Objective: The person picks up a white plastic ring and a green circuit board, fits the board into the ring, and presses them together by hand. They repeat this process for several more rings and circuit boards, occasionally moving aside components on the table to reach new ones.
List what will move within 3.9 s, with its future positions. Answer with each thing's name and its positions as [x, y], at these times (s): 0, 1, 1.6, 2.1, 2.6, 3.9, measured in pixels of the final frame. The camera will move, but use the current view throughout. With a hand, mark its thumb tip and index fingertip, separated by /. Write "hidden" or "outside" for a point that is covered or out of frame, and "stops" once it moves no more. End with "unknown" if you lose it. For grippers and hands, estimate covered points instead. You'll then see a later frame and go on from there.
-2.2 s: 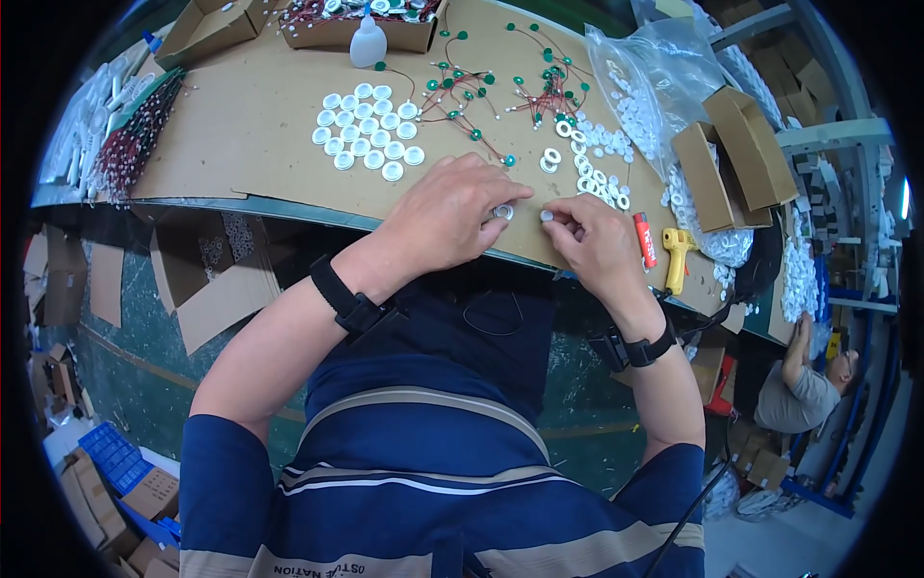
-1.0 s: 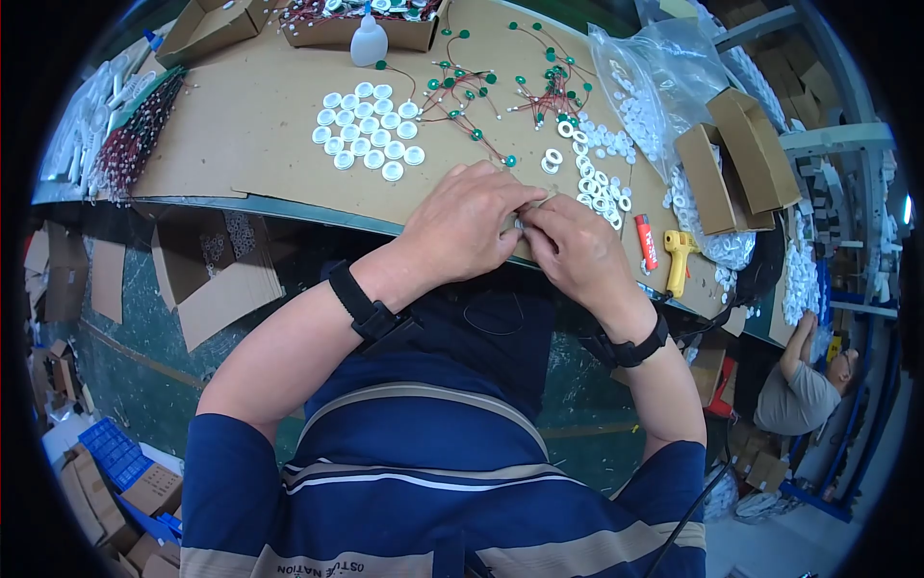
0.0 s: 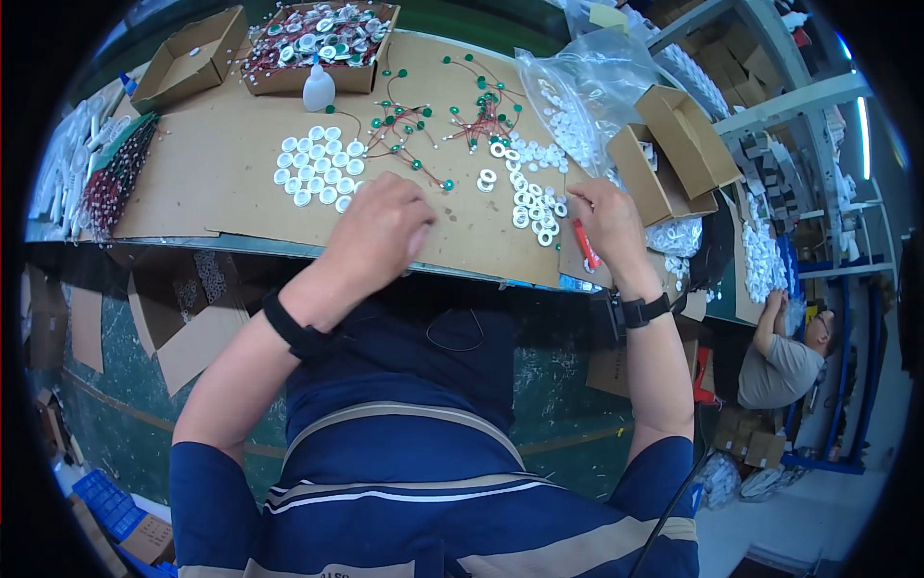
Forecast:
white plastic ring: [431, 223] [370, 193] stops
white plastic ring: hidden hidden [483, 226] [459, 241] [458, 219] [464, 213]
small translucent round insert: hidden hidden hidden [496, 237] [500, 235] [472, 245]
left hand: [421, 229]/[427, 220] [519, 294]/[543, 245] [466, 275]/[481, 233] [452, 254]/[474, 234] [445, 236]/[467, 207] [447, 237]/[455, 226]
right hand: [574, 198]/[571, 189] [553, 222]/[547, 214] [546, 208]/[543, 200] [504, 239]/[497, 227] [502, 240]/[500, 227] [476, 252]/[473, 240]

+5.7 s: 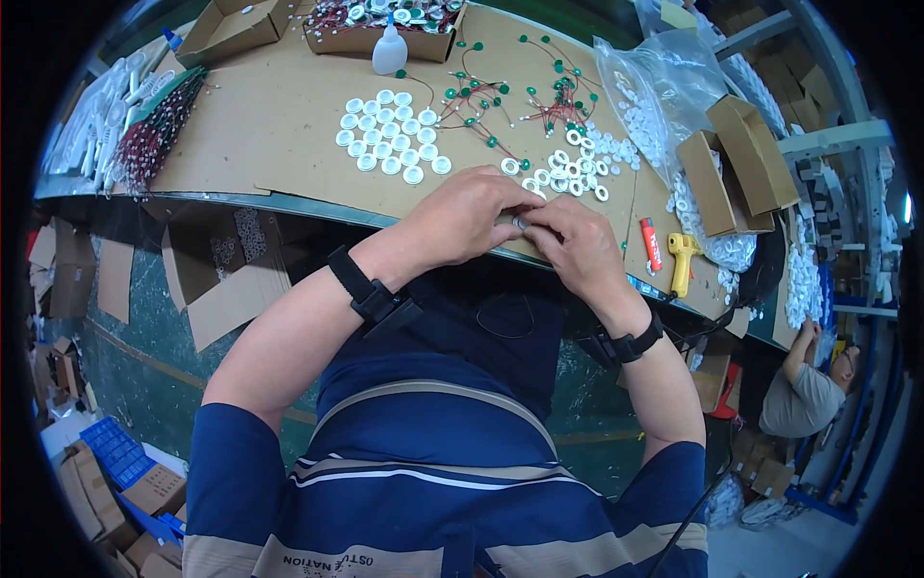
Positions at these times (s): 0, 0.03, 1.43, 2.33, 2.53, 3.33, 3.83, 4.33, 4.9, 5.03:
white plastic ring: [517, 221] [518, 221] [531, 212] [419, 171] stops
white plastic ring: hidden hidden hidden [541, 202] [535, 204] [512, 211] [517, 223] stops
small translucent round insert: hidden hidden hidden hidden hidden [566, 231] [526, 226] hidden hidden hidden
left hand: [517, 233]/[541, 200] [516, 233]/[540, 200] [519, 231]/[538, 205] [517, 206]/[537, 192] [524, 211]/[544, 206] [508, 218]/[526, 195] [512, 235]/[540, 199] [514, 234]/[541, 196] stops
right hand: [529, 232]/[527, 216] [529, 232]/[527, 216] [533, 232]/[524, 216] [609, 197]/[608, 188] [576, 227]/[576, 217] [568, 240]/[565, 221] [534, 235]/[529, 217] [526, 233]/[521, 216] stops

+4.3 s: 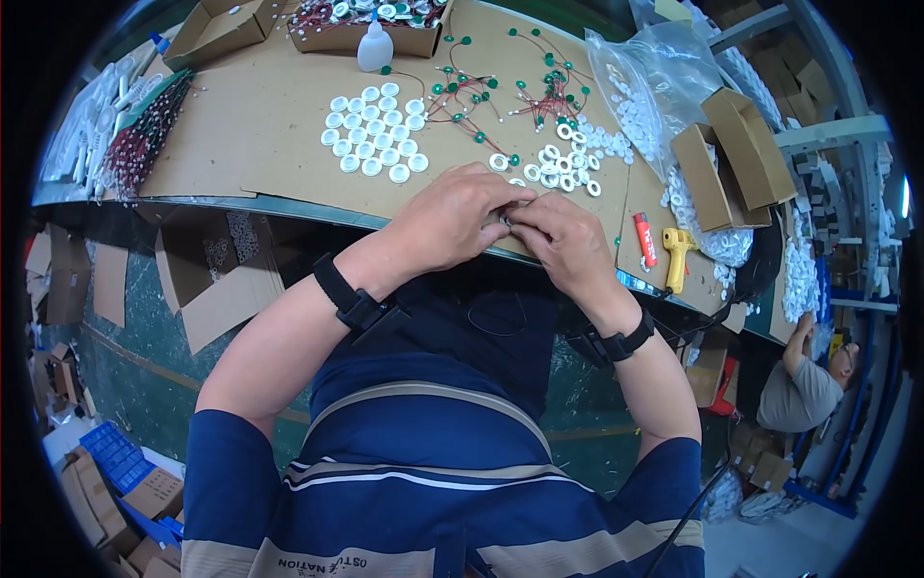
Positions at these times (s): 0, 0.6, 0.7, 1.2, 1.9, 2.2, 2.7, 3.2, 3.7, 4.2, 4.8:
white plastic ring: [504, 218] [504, 220] [504, 220] [466, 205] [411, 186] [388, 178] stops
white plastic ring: [517, 185] [517, 185] [517, 185] [517, 185] [517, 185] [516, 190] hidden hidden hidden [505, 217] [514, 223]
small translucent round insert: hidden hidden hidden hidden hidden hidden [600, 194] [590, 205] [578, 218] [556, 219] hidden
left hand: [504, 231]/[531, 192] [498, 226]/[523, 197] [499, 225]/[525, 197] [505, 226]/[524, 198] [429, 172]/[439, 159] [497, 203]/[516, 185] [500, 226]/[513, 218] [505, 226]/[510, 218] [504, 231]/[512, 220] [500, 225]/[529, 193] [508, 235]/[534, 196]
right hand: [516, 230]/[510, 212] [512, 230]/[509, 213] [511, 231]/[509, 213] [519, 234]/[504, 212] [611, 169]/[603, 152] [604, 171]/[597, 154] [601, 197]/[606, 189] [596, 210]/[593, 202] [584, 221]/[580, 205] [558, 227]/[557, 211] [526, 231]/[522, 213]

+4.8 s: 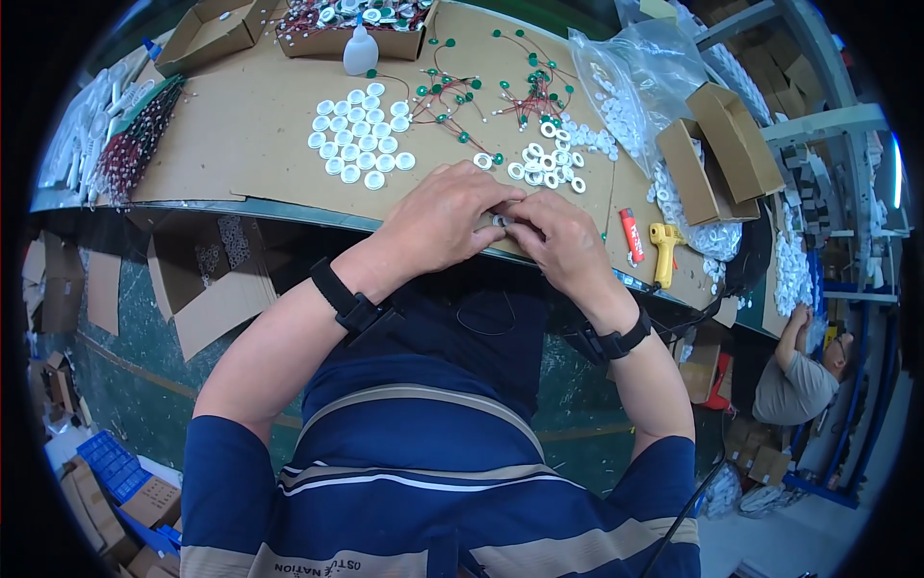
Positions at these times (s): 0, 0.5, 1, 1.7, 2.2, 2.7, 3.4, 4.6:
white plastic ring: [500, 221] [497, 224] [497, 219] hidden hidden [405, 175] stops
white plastic ring: [482, 160] [482, 160] [482, 160] [482, 160] [488, 186] [494, 211] [493, 206] [499, 213]
small translucent round insert: hidden hidden hidden hidden hidden [546, 223] [547, 225] [519, 214]
left hand: [495, 233]/[519, 194] [486, 224]/[526, 185] [490, 226]/[525, 187] [425, 180]/[439, 171] [475, 188]/[489, 176] [486, 215]/[503, 205] [485, 210]/[511, 191] [491, 218]/[517, 189]
right hand: [512, 229]/[508, 212] [508, 230]/[504, 213] [508, 227]/[502, 212] [598, 159]/[592, 143] [585, 178]/[584, 170] [553, 227]/[546, 211] [550, 236]/[545, 217] [524, 223]/[523, 208]

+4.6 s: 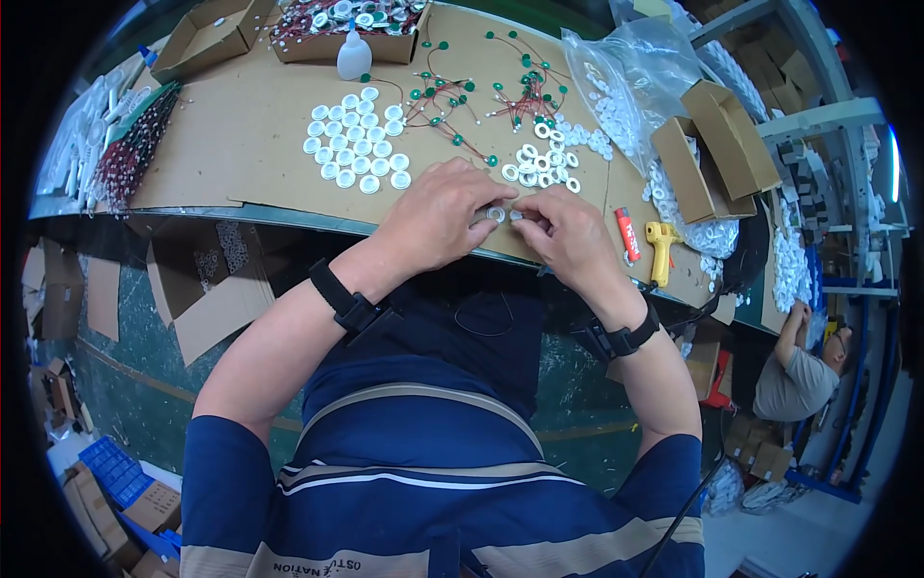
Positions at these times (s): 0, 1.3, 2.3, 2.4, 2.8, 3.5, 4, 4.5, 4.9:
left hand: [487, 220]/[512, 190] [479, 234]/[503, 202] [392, 168]/[399, 161] [390, 169]/[397, 162] [388, 166]/[400, 139] [439, 228]/[451, 146] [500, 251]/[517, 196] [494, 227]/[512, 217] [492, 220]/[522, 190]
right hand: [520, 225]/[519, 209] [515, 224]/[517, 216] [521, 220]/[531, 218] [520, 222]/[530, 219] [525, 214]/[535, 214] [578, 185]/[580, 168] [591, 191]/[597, 173] [556, 235]/[556, 218] [560, 237]/[560, 216]

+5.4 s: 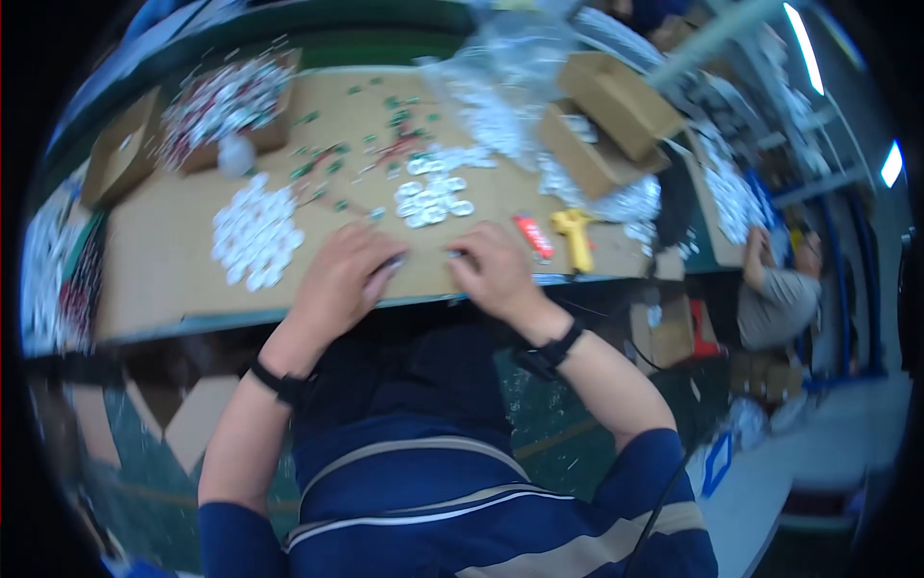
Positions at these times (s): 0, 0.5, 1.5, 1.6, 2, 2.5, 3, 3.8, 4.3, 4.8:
white plastic ring: [396, 263] [400, 261] [408, 257] [408, 257] [407, 258] [409, 259] [385, 251] [348, 239] hidden hidden
white plastic ring: hidden hidden hidden hidden hidden hidden hidden [433, 222] [411, 257] [399, 259]
small translucent round insert: [455, 254] [446, 256] [420, 255] [419, 256] hidden hidden hidden hidden hidden hidden
left hand: [390, 270]/[402, 247] [383, 268]/[393, 256] [399, 269]/[417, 228] [399, 269]/[417, 228] [397, 269]/[417, 225] [399, 268]/[418, 224] [384, 264]/[397, 238] [422, 246]/[437, 220] [407, 266]/[412, 250] [394, 268]/[406, 241]
right hand: [453, 261]/[454, 248] [447, 264]/[448, 256] [424, 261]/[422, 248] [423, 261]/[420, 248] [415, 263]/[410, 250] [417, 262]/[408, 250] [474, 192]/[467, 180] [489, 215]/[482, 208] [468, 260]/[461, 250] [470, 265]/[463, 250]

